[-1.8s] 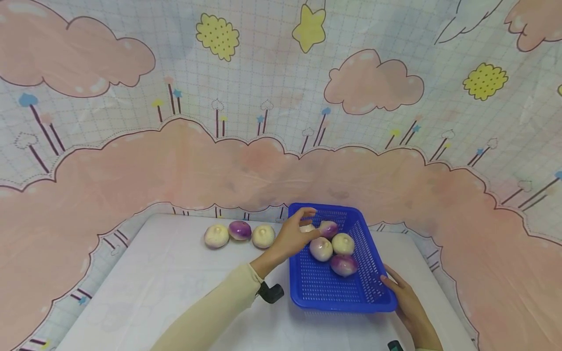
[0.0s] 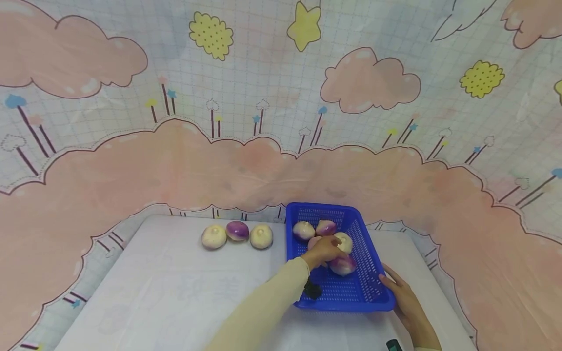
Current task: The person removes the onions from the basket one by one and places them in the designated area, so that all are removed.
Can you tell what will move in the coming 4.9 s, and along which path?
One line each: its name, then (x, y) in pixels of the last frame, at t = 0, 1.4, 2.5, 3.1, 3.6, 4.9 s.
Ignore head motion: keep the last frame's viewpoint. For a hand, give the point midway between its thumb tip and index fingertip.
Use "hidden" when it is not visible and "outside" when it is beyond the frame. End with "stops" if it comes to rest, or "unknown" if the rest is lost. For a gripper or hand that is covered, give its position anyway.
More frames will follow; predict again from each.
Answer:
purple and white onion: (343, 265) (345, 262) (339, 250) (318, 246) (299, 243) (259, 253)
left hand: (339, 250) (341, 257) (334, 246) (310, 240) (291, 239) (254, 249)

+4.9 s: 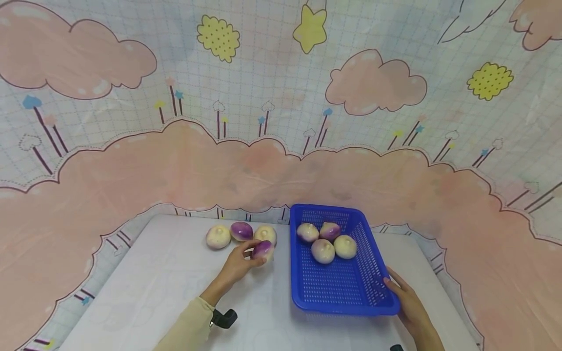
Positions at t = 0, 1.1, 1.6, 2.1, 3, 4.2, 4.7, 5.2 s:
left hand: (258, 250) (255, 252) (252, 244) (261, 236) (307, 225) (321, 222) (322, 236) (317, 244)

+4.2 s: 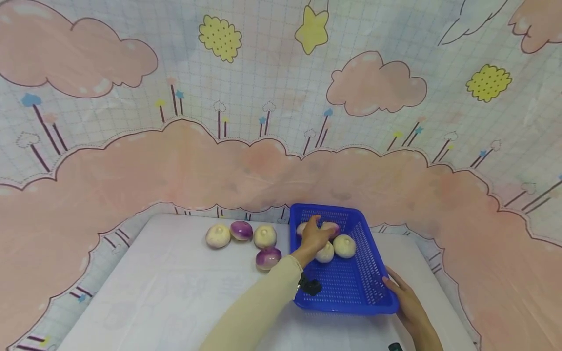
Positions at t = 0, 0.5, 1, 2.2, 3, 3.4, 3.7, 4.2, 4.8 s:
pale pinkish onion: (324, 252) (324, 252) (324, 252) (323, 252) (335, 241) (335, 240) (331, 239) (316, 237) (287, 232)
left hand: (321, 222) (321, 235) (317, 243) (317, 249) (328, 239) (327, 236) (323, 235) (307, 233) (279, 229)

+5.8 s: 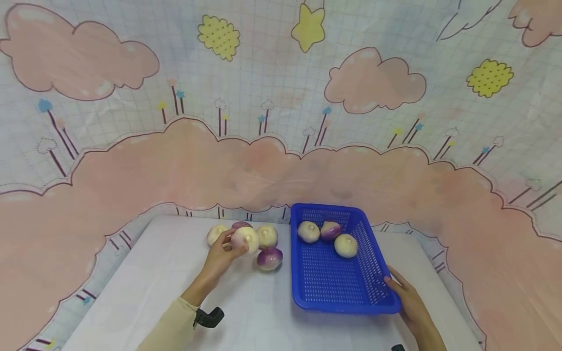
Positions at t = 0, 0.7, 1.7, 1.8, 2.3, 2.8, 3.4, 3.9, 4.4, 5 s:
pale pinkish onion: (245, 241) (241, 254) stops
left hand: (235, 237) (232, 249) (222, 252) (221, 251) (230, 241) (254, 228) (291, 212) (320, 209) (328, 218) (334, 237)

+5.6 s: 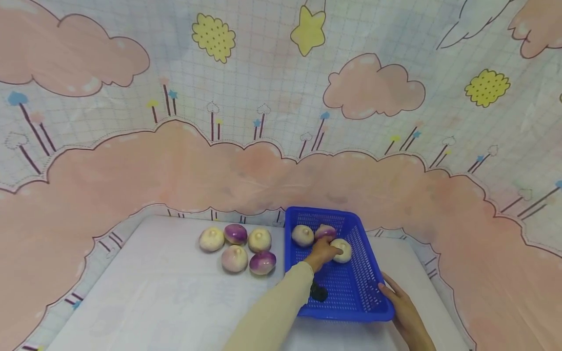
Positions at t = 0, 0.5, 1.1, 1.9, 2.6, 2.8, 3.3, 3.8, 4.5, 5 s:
cream onion with purple base: (341, 251) (342, 255) (346, 264) (350, 266) (353, 256) (353, 251) (351, 247) (338, 241) (309, 246) (276, 250)
left hand: (332, 245) (333, 257) (336, 257) (341, 260) (344, 251) (344, 247) (341, 241) (326, 237) (294, 243) (261, 248)

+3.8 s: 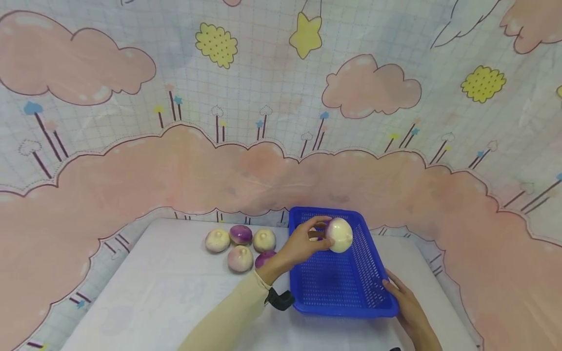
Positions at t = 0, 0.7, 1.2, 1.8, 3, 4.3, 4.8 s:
cream onion with purple base: (339, 235) (310, 239) (278, 243) (247, 245) (212, 259) stops
left hand: (327, 231) (297, 237) (265, 243) (234, 246) (198, 257) (185, 250) (212, 237)

